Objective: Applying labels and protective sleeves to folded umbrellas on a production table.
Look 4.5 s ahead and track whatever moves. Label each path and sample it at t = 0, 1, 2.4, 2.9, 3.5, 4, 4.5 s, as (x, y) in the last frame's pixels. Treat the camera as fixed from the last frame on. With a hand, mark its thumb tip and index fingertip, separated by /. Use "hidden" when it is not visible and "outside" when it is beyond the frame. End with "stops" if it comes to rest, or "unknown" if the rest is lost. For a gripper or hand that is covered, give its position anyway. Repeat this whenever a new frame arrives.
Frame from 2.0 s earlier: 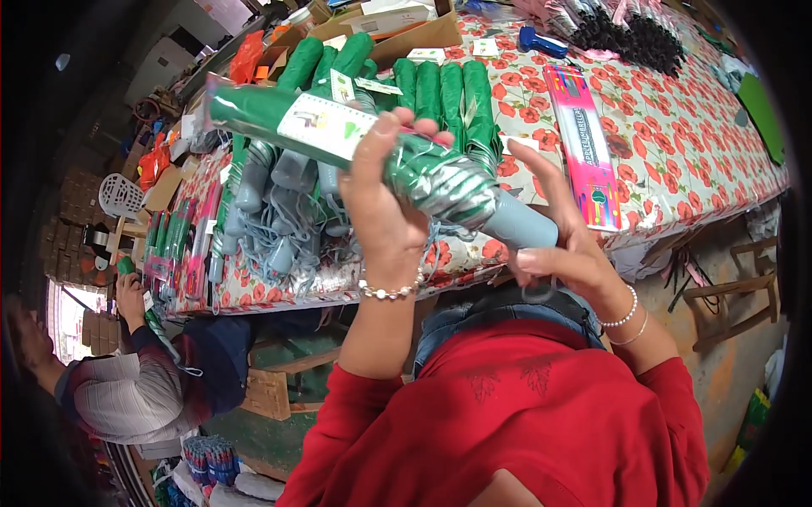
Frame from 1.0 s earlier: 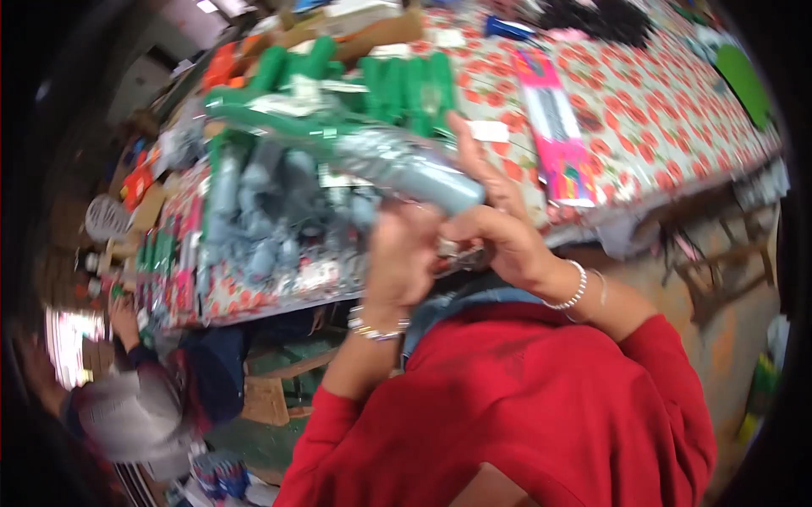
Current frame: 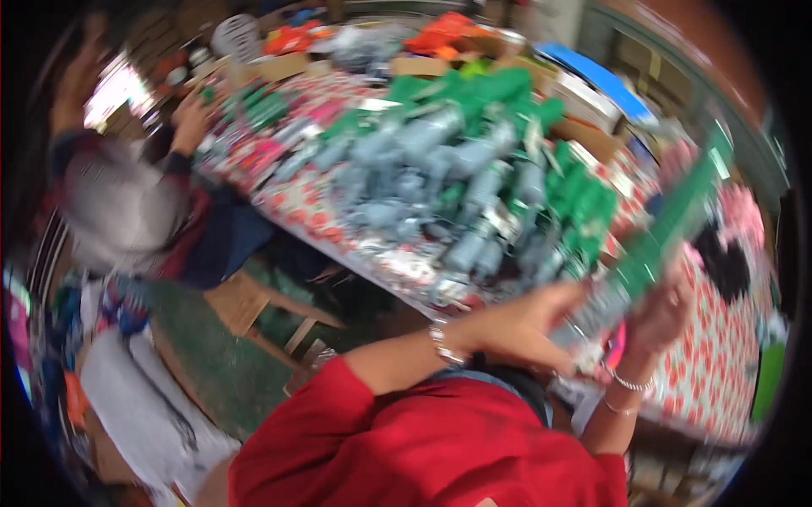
green folded umbrella in clear sleeve: (644, 260) (259, 104) hidden hidden hidden hidden hidden
green folded umbrella with grey handle: (593, 234) (593, 234) (590, 250) (682, 342) (651, 429) (662, 426) (618, 428)
left hand: (569, 367)/(600, 298) (226, 156)/(232, 158) (466, 248)/(480, 239) (697, 241)/(712, 218) (709, 408)/(728, 406) (725, 395)/(743, 374) (596, 372)/(610, 358)
right hand: (671, 284)/(668, 234) (625, 239)/(615, 203) (607, 194)/(604, 208) (680, 356)/(667, 316) (658, 399)/(664, 391) (670, 399)/(669, 395) (605, 432)/(616, 416)

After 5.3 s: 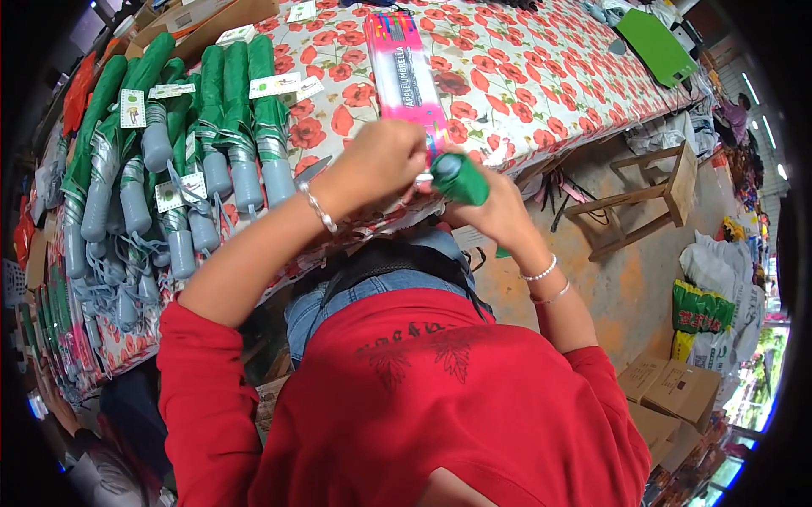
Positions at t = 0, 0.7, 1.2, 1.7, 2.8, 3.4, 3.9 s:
green folded umbrella with grey handle: (467, 185) (462, 179) (454, 155) (467, 150) (332, 110) (294, 105) (290, 117)
pink printed clear plastic sleeve: (405, 82) (401, 80) (403, 73) (405, 50) (187, 13) (187, 48) (192, 74)
left hand: (416, 157)/(411, 154) (435, 147)/(433, 145) (416, 109)/(401, 99) (411, 90)/(418, 86) outside (219, 9)/(230, 11) (217, 35)/(230, 39)
right hand: (452, 210)/(447, 163) (462, 206)/(474, 198) (454, 180)/(472, 154) (431, 137)/(441, 116) (437, 215)/(414, 174) (362, 185)/(328, 159) (314, 144)/(321, 115)

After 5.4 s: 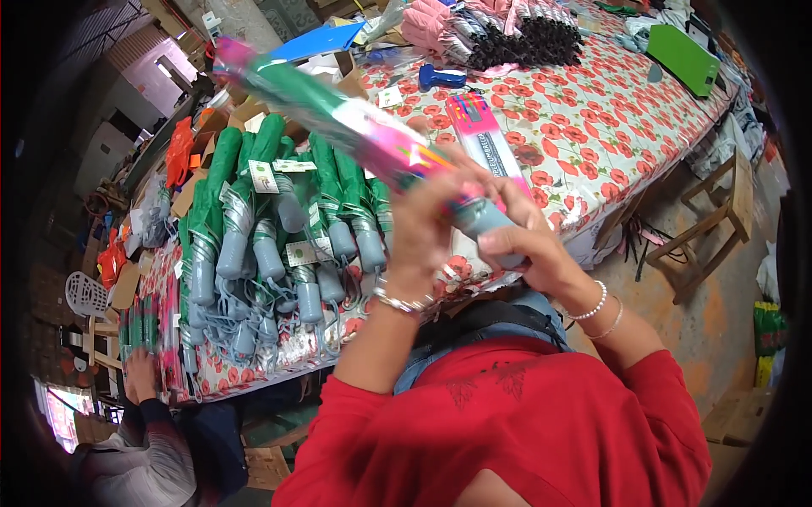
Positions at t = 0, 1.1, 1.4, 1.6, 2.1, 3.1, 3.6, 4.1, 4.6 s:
green folded umbrella with grey handle: (368, 137) (362, 113) (399, 135) (333, 152) (127, 300) hidden hidden hidden hidden
green folded umbrella with grey handle: (382, 203) (382, 203) (382, 203) (382, 203) (382, 203) (382, 203) (382, 203) (386, 200) (389, 225)
pink printed clear plastic sleeve: (349, 124) (359, 106) (399, 135) (333, 143) (127, 300) hidden hidden hidden hidden
left hand: (438, 175)/(423, 127) (412, 163)/(388, 135) (426, 270)/(414, 250) (324, 287)/(339, 267) (154, 355)/(162, 338) (155, 351)/(147, 348) (153, 357)/(154, 343) (359, 321)/(364, 301) (392, 85)/(392, 18)
right hand: (484, 248)/(480, 211) (467, 142)/(413, 124) (439, 33)/(366, 18) (363, 15)/(319, 23) (228, 288)/(195, 266) unknown

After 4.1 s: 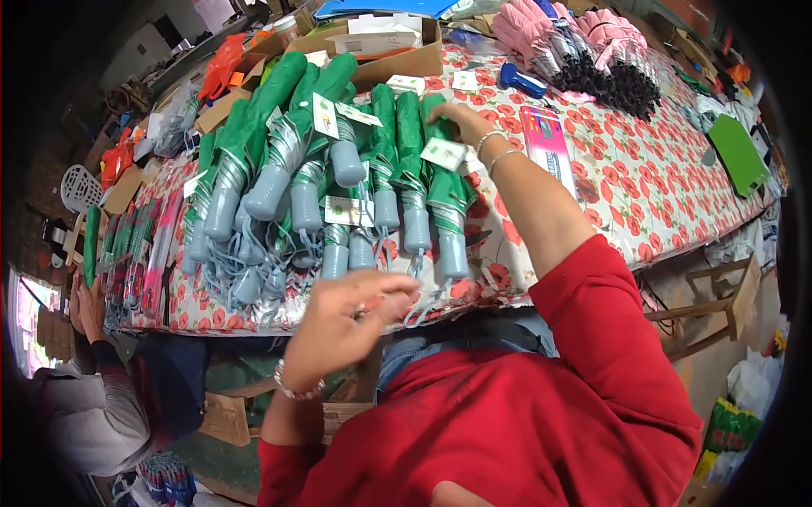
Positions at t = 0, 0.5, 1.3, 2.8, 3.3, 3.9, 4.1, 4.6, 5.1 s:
green folded umbrella with grey handle: (445, 184) (561, 245) (642, 311) (574, 288) (584, 282) (587, 268) (585, 264) (584, 249) (612, 289)
pink printed clear plastic sleeve: (549, 155) (549, 155) (549, 155) (572, 195) (575, 189) (585, 188) (588, 189) stops
left hand: (404, 306)/(414, 287) (602, 105)/(616, 42) (689, 239)/(703, 232) (547, 244)/(539, 241) (549, 246)/(545, 243) (568, 239)/(569, 234) (572, 236)/(572, 233) (569, 206)/(566, 199) (566, 211)/(572, 208)
right hand: (418, 113)/(425, 105) (551, 220)/(521, 170) (651, 263)/(636, 250) (558, 305)/(560, 257) (565, 298)/(569, 267) (572, 285)/(582, 274) (571, 280)/(583, 268) (565, 262)/(579, 250) (576, 236)/(570, 227)

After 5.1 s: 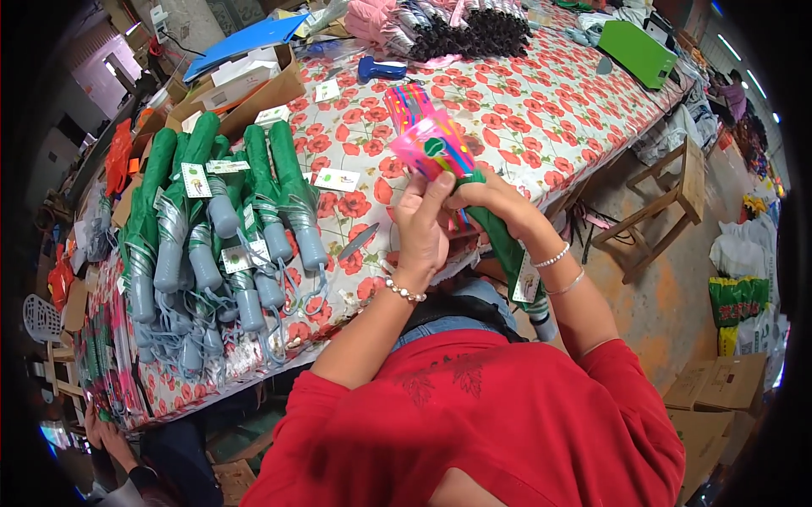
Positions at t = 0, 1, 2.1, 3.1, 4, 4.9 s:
green folded umbrella with grey handle: (497, 234) (489, 236) (368, 235) (353, 263) (360, 245) (348, 218)
pink printed clear plastic sleeve: (434, 146) (443, 156) (272, 132) (241, 215) (263, 169) (271, 147)
left hand: (436, 177)/(445, 171) (448, 173)/(451, 162) (275, 157)/(298, 130) (253, 207)/(286, 184) (348, 204)/(358, 202) (353, 205)/(338, 191)
right hand: (455, 196)/(453, 189) (431, 196)/(444, 161) (497, 218)/(474, 176) (389, 257)/(379, 255) (388, 273)/(388, 247) (413, 268)/(399, 216)

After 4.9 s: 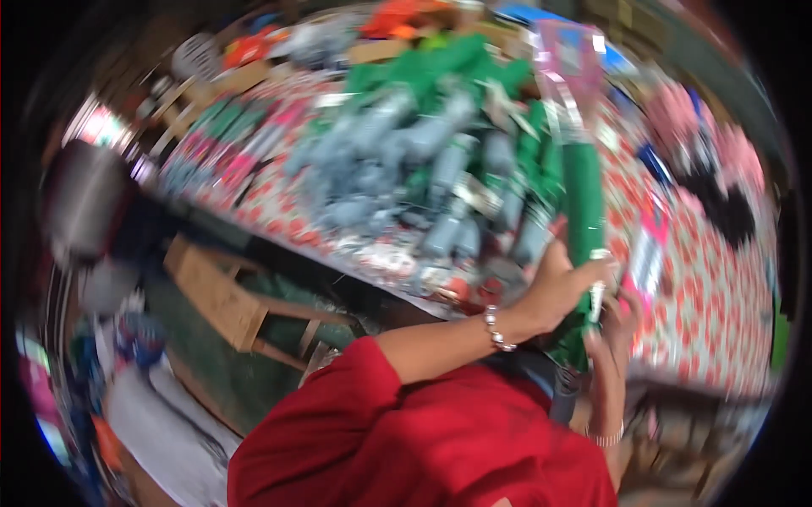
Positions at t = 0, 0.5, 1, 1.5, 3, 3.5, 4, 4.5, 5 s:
green folded umbrella with grey handle: (584, 260) (629, 172) (561, 196) (596, 162) (669, 190) (653, 192) (665, 177) (692, 228) (698, 251)
pink printed clear plastic sleeve: (577, 152) (621, 137) (505, 107) (592, 137) (677, 176) (662, 185) (673, 170) (704, 223) (710, 246)
left hand: (604, 260)/(599, 237) (629, 288)/(628, 250) (505, 49)/(507, 61) (623, 266)/(620, 245) (597, 298)/(612, 250) (588, 277)/(589, 208) (592, 216)/(595, 205) (607, 231)/(613, 231) (618, 250)/(627, 248)
right hand: (585, 337)/(605, 292) (611, 340)/(602, 307) (592, 333)/(632, 286) (602, 295)/(613, 240) (696, 135)/(695, 114) (675, 156)/(689, 124) (681, 148)/(707, 127) (754, 215)/(739, 133) (769, 239)/(762, 156)

